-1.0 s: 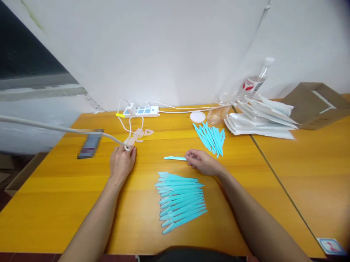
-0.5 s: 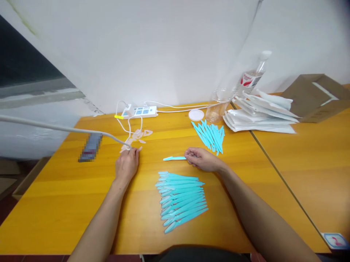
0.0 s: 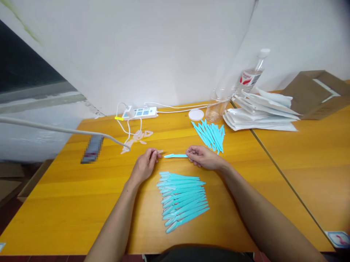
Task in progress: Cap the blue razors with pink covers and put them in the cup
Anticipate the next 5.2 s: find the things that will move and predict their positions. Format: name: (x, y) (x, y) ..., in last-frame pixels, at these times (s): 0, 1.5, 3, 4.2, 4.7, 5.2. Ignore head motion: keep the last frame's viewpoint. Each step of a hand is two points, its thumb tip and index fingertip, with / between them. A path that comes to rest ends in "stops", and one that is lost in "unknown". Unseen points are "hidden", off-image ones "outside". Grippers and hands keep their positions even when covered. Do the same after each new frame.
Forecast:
blue razor: (178, 156) (180, 175) (180, 175) hidden hidden hidden
blue razor: hidden hidden (180, 153) (180, 173) stops
pink razor cover: (160, 151) (165, 171) (165, 171) hidden hidden hidden
pink razor cover: hidden hidden (157, 155) (166, 170) stops
left hand: (158, 153)/(160, 154) (154, 154)/(156, 153) (156, 152)/(156, 150) (164, 171)/(163, 174) (122, 155)/(122, 151) (132, 152)/(130, 153)
right hand: (186, 155)/(189, 158) (206, 139)/(210, 137) (187, 155)/(184, 152) (186, 161)/(189, 166) (205, 139)/(206, 138) (204, 138)/(205, 138)

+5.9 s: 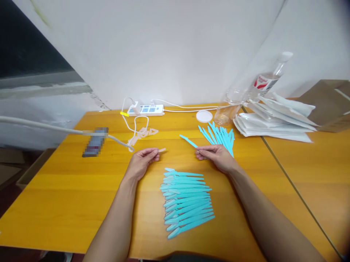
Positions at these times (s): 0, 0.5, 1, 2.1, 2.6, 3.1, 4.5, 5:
blue razor: (192, 143) (183, 158) (183, 158) (184, 177) (184, 177) (184, 177) hidden hidden
blue razor: hidden hidden hidden (208, 137) (190, 148) (185, 158) (192, 177) (191, 176)
blue razor: hidden hidden hidden (204, 139) (204, 139) (204, 139) (205, 137) (195, 144)
pink razor cover: (162, 150) (164, 155) (165, 156) (172, 183) (172, 183) hidden hidden hidden
left hand: (159, 153)/(158, 151) (161, 155)/(161, 153) (164, 157)/(164, 155) (129, 148)/(126, 146) (128, 149)/(127, 149) (134, 143)/(134, 144) (191, 189)/(198, 177) (143, 145)/(142, 142)
right hand: (199, 152)/(195, 150) (198, 165)/(192, 164) (198, 164)/(192, 164) (213, 143)/(213, 143) (194, 151)/(195, 152) (189, 160)/(190, 163) (206, 145)/(208, 142) (202, 147)/(201, 150)

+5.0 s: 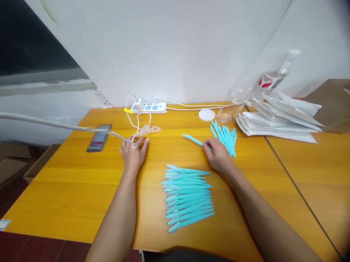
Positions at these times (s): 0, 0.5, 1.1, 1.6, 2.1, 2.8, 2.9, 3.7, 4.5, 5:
blue razor: (196, 141) (190, 150) (187, 162) (186, 171) hidden hidden hidden hidden hidden hidden
blue razor: hidden hidden hidden (217, 136) (211, 136) (189, 148) (189, 148) (188, 149) (186, 154) (189, 167)
pink razor cover: (145, 140) (171, 149) (172, 163) (171, 166) hidden hidden hidden hidden hidden hidden
pink razor cover: hidden hidden hidden hidden (148, 146) (153, 147) (154, 148) (155, 153) (168, 154) (174, 168)
left hand: (145, 141)/(144, 139) (169, 151)/(171, 149) (177, 164)/(180, 162) (138, 142)/(135, 141) (149, 148)/(148, 146) (154, 149)/(157, 145) (155, 150)/(158, 147) (152, 154)/(155, 148) (171, 154)/(171, 154) (182, 171)/(187, 160)
right hand: (204, 145)/(203, 147) (199, 150)/(199, 154) (193, 161)/(194, 166) (216, 141)/(221, 140) (218, 141)/(217, 145) (197, 150)/(198, 155) (197, 150)/(198, 155) (197, 151)/(198, 156) (197, 154)/(197, 159) (196, 158)/(196, 162)

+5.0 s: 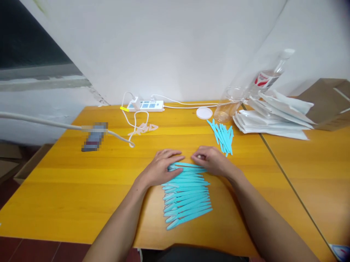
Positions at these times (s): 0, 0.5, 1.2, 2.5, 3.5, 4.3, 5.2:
blue razor: hidden hidden (221, 140) (187, 152) (188, 169) (186, 164) (186, 164)
blue razor: hidden hidden hidden hidden hidden (229, 143) (189, 148)
pink razor cover: hidden hidden hidden (170, 151) (179, 158) (173, 159) (173, 159)
left hand: (181, 169)/(185, 158) (170, 157)/(173, 151) (133, 137)/(132, 133) (173, 151)/(172, 151) (178, 160)/(185, 157) (170, 156)/(174, 153) (158, 143)/(158, 144)
right hand: (194, 156)/(194, 160) (221, 139)/(225, 139) (225, 140)/(224, 141) (194, 151)/(192, 154) (222, 138)/(225, 139) (231, 141)/(231, 143) (196, 149)/(195, 152)

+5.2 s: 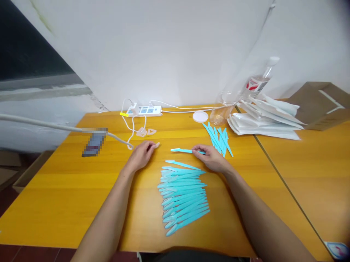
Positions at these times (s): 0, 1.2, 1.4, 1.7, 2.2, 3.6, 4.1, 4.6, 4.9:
blue razor: (186, 151) (182, 163) (182, 163) (182, 163) (182, 163) hidden hidden hidden hidden
blue razor: hidden (214, 137) (212, 138) (210, 135) (183, 153) (182, 163) stops
blue razor: hidden hidden hidden hidden (207, 133) (207, 133) (200, 138) (185, 152) (183, 151)
pink razor cover: (157, 145) (168, 162) (168, 162) (168, 162) (168, 162) hidden hidden hidden hidden
pink razor cover: hidden hidden hidden hidden (145, 136) (168, 162) stops
pink razor cover: hidden hidden hidden hidden hidden hidden (153, 131) (164, 146) (164, 152)
left hand: (157, 146)/(156, 148) (164, 154)/(168, 151) (155, 146)/(157, 144) (140, 139)/(142, 136) (146, 141)/(146, 140) (156, 147)/(157, 149) (155, 135)/(155, 137) (162, 146)/(161, 146) (161, 153)/(160, 152)
right hand: (193, 151)/(192, 154) (218, 141)/(220, 142) (217, 143)/(217, 144) (212, 138)/(213, 140) (189, 153)/(191, 154) (206, 141)/(211, 138) (206, 142)/(206, 142) (193, 150)/(194, 153) (191, 149)/(193, 154)

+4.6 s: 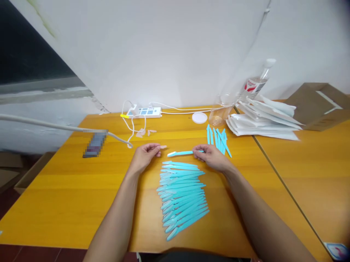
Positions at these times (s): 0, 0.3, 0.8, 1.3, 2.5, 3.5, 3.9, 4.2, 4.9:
blue razor: (184, 153) (182, 152) (179, 163) (180, 164) (180, 164) hidden hidden hidden hidden
blue razor: (208, 135) (208, 135) (208, 135) (208, 137) (188, 143) (180, 168) (181, 167) hidden hidden
blue razor: hidden hidden hidden hidden hidden hidden (221, 141) (222, 139) (185, 152)
pink razor cover: (163, 147) (163, 153) (166, 162) (167, 163) (167, 163) hidden hidden hidden hidden
pink razor cover: (149, 133) (149, 133) (149, 133) (149, 133) (151, 134) (165, 167) hidden hidden hidden
pink razor cover: (153, 131) (153, 131) (153, 131) (153, 131) (153, 131) (153, 131) (153, 131) (153, 131) (164, 150)
left hand: (161, 147)/(160, 147) (160, 154)/(160, 153) (166, 163)/(166, 163) (158, 155)/(156, 158) (151, 139)/(152, 135) (168, 171)/(168, 172) (155, 150)/(155, 151) (147, 137)/(152, 134) (163, 151)/(164, 151)
right hand: (192, 151)/(193, 154) (190, 150)/(192, 155) (186, 161)/(187, 165) (211, 143)/(214, 145) (195, 147)/(195, 150) (188, 170)/(190, 174) (220, 141)/(226, 142) (224, 144)/(227, 148) (193, 152)/(192, 155)

